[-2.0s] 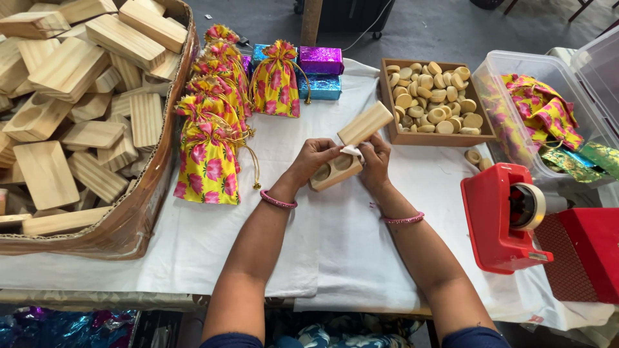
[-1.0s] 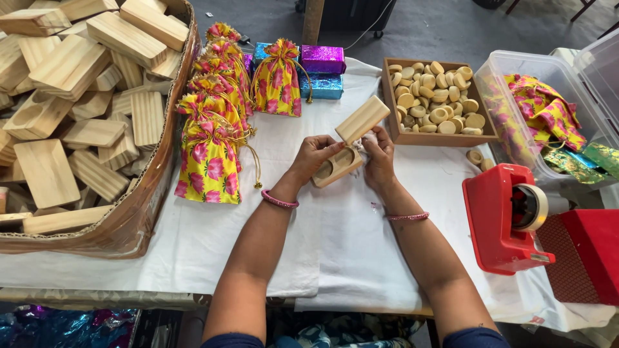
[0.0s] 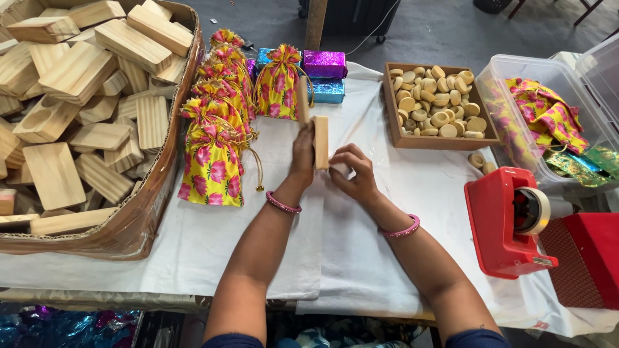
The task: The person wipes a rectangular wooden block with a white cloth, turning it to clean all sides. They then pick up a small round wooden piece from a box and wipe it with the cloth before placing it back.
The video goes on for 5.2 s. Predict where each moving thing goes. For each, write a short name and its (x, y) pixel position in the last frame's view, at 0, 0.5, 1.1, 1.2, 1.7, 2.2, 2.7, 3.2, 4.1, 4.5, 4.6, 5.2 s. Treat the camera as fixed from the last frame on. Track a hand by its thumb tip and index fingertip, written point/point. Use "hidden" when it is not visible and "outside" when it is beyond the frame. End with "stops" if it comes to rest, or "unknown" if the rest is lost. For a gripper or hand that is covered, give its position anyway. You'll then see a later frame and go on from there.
rectangular wooden block with swivel lid: (319, 135) (321, 138) (313, 131) (321, 128) (316, 127) (336, 129) (346, 132) (327, 119) (329, 123) (321, 129) (324, 131) (353, 147)
white wiping cloth: (340, 171) (333, 175) (334, 169) (349, 146) (343, 153) (350, 138) (350, 148) (339, 159) (341, 151) (334, 158) (349, 145) (396, 125)
left hand: (312, 128)/(320, 122) (316, 126)/(328, 117) (313, 130)/(310, 113) (318, 134)/(318, 118) (311, 127)/(312, 118) (328, 128)/(336, 114) (341, 137)/(345, 117) (321, 127)/(324, 111) (314, 124)/(323, 110) (312, 125)/(320, 115) (315, 126)/(325, 119) (349, 147)/(358, 141)
right hand: (334, 168)/(333, 160) (335, 171)/(335, 162) (335, 168)/(334, 158) (344, 151)/(345, 142) (334, 159)/(339, 142) (350, 150)/(345, 137) (348, 152)/(344, 140) (335, 164)/(332, 150) (325, 168)/(320, 154) (335, 169)/(329, 165) (352, 158)/(344, 138) (374, 138)/(370, 118)

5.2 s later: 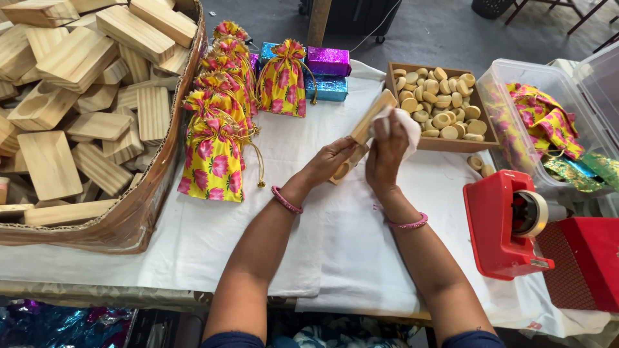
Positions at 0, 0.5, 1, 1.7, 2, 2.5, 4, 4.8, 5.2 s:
rectangular wooden block with swivel lid: (356, 147) (342, 138) (322, 130) (335, 140) (338, 132) (340, 140) (325, 129) stops
white wiping cloth: (401, 127) (361, 138) (347, 165) (362, 137) (360, 138) (363, 142) (327, 173) (334, 154) (333, 155)
left hand: (352, 147)/(361, 141) (339, 133)/(344, 120) (316, 123)/(320, 112) (335, 140)/(334, 119) (339, 145)/(342, 125) (335, 134)/(351, 126) (330, 127)/(325, 110) (313, 121)/(317, 113) (317, 123)/(322, 113)
right hand: (379, 139)/(376, 119) (353, 147)/(362, 124) (345, 166)/(341, 151) (357, 149)/(354, 136) (349, 154)/(350, 138) (350, 156)/(348, 137) (327, 187)/(323, 173) (326, 170)/(332, 156) (325, 175)/(331, 159)

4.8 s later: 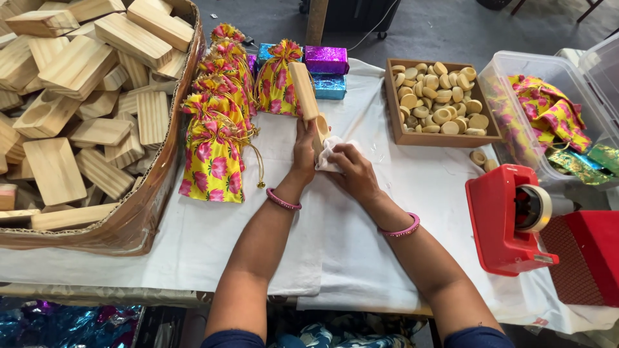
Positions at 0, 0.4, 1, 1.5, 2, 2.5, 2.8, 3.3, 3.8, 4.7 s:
rectangular wooden block with swivel lid: (318, 128) (322, 127) (335, 133) (335, 135) (349, 153) (350, 150) (352, 152) (337, 133) (343, 138) (347, 154)
white wiping cloth: (332, 155) (331, 156) (358, 139) (352, 142) (368, 144) (367, 144) (369, 142) (343, 151) (342, 156) (394, 127)
left hand: (310, 122)/(314, 114) (314, 124)/(320, 114) (328, 134)/(326, 120) (333, 138)/(332, 123) (349, 161)/(350, 139) (353, 165)/(352, 143) (352, 162)/(353, 143) (322, 126)/(330, 119) (330, 131)/(345, 122) (337, 139)/(353, 135)
right hand: (325, 171)/(330, 157) (324, 177)/(329, 160) (354, 150)/(362, 138) (349, 152)/(353, 139) (370, 143)/(366, 138) (367, 144)/(366, 140) (369, 140)/(367, 136) (336, 165)/(336, 155) (335, 166)/(333, 158) (389, 129)/(397, 119)

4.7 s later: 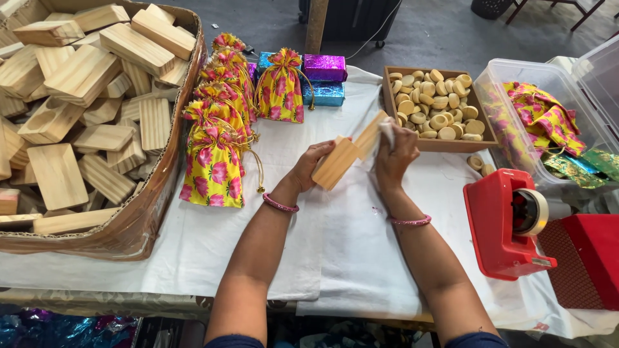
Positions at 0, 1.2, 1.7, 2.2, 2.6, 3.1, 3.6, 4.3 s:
rectangular wooden block with swivel lid: (341, 157) (347, 161) (337, 149) (341, 141) (325, 132) (326, 137) (348, 147) (347, 149)
white wiping cloth: (388, 130) (383, 130) (375, 135) (330, 156) (324, 166) (326, 167) (358, 149) (359, 153)
left hand: (331, 142)/(347, 138) (345, 151)/(355, 151) (322, 134)/(336, 132) (322, 134)/(337, 131) (313, 132)/(329, 121) (314, 133)/(330, 120) (351, 168)/(350, 135) (351, 171)/(348, 133)
right hand: (383, 131)/(391, 121) (380, 136)/(383, 123) (370, 134)/(372, 126) (322, 173)/(322, 163) (323, 175)/(322, 161) (320, 179)/(319, 170) (358, 155)/(359, 149) (361, 157)/(360, 151)

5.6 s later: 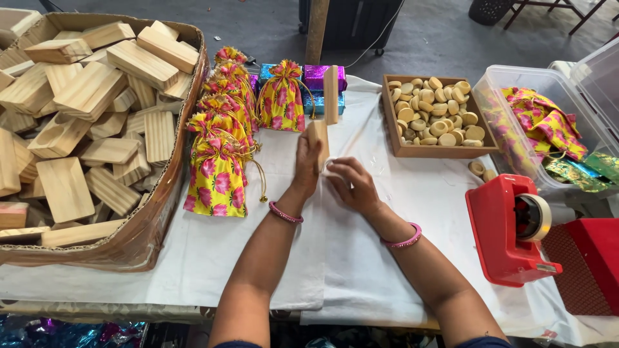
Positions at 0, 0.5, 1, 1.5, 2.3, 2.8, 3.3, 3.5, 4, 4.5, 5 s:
rectangular wooden block with swivel lid: (321, 135) (332, 145) (339, 154) (344, 152) (348, 158) (339, 153) (328, 147) (333, 145) (335, 146) (327, 142) (327, 142)
white wiping cloth: (333, 168) (338, 165) (349, 157) (351, 184) (397, 137) (349, 147) (415, 145) (495, 163) (494, 148) (483, 147) (477, 147)
left hand: (308, 136)/(312, 129) (323, 142)/(336, 130) (334, 147)/(344, 139) (342, 153)/(345, 136) (344, 157)/(350, 156) (330, 142)/(338, 132) (329, 142)/(321, 130) (329, 139)/(316, 129) (331, 149)/(329, 136) (368, 174)/(365, 166) (374, 173)/(373, 168)
right hand: (331, 177)/(331, 166) (338, 175)/(333, 164) (351, 160)/(351, 149) (357, 155)/(350, 152) (387, 144)/(390, 121) (355, 155)/(355, 144) (421, 124)/(432, 123) (467, 128)/(468, 116) (438, 119)/(441, 116) (424, 133)/(421, 121) (418, 125)/(425, 120)

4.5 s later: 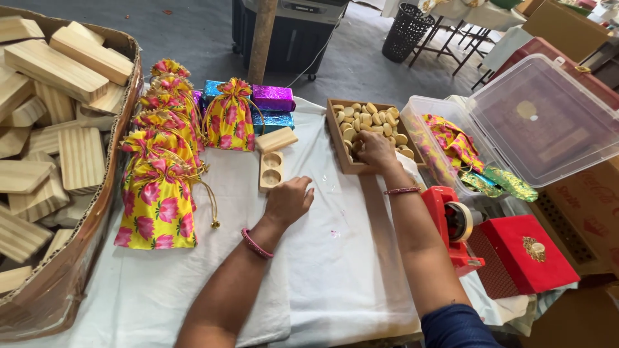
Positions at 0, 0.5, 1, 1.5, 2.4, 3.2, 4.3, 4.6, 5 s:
white wiping cloth: (407, 165) (402, 165) (397, 166) (399, 164) (327, 186) (322, 172) (324, 180) stops
left hand: (314, 191)/(310, 183) (319, 190)/(317, 185) (316, 184)/(313, 168) (320, 186)/(316, 174) (307, 170)/(313, 157) (305, 171)/(311, 162) (304, 174)/(307, 161) (304, 174)/(307, 162) (306, 176)/(309, 165)
right hand: (359, 152)/(357, 141) (354, 145)/(359, 141) (354, 153)/(360, 139) (352, 154)/(358, 137) (306, 181)/(315, 167) (321, 180)/(320, 173) (320, 183)/(319, 167) (318, 184)/(315, 175) (317, 185)/(316, 175)

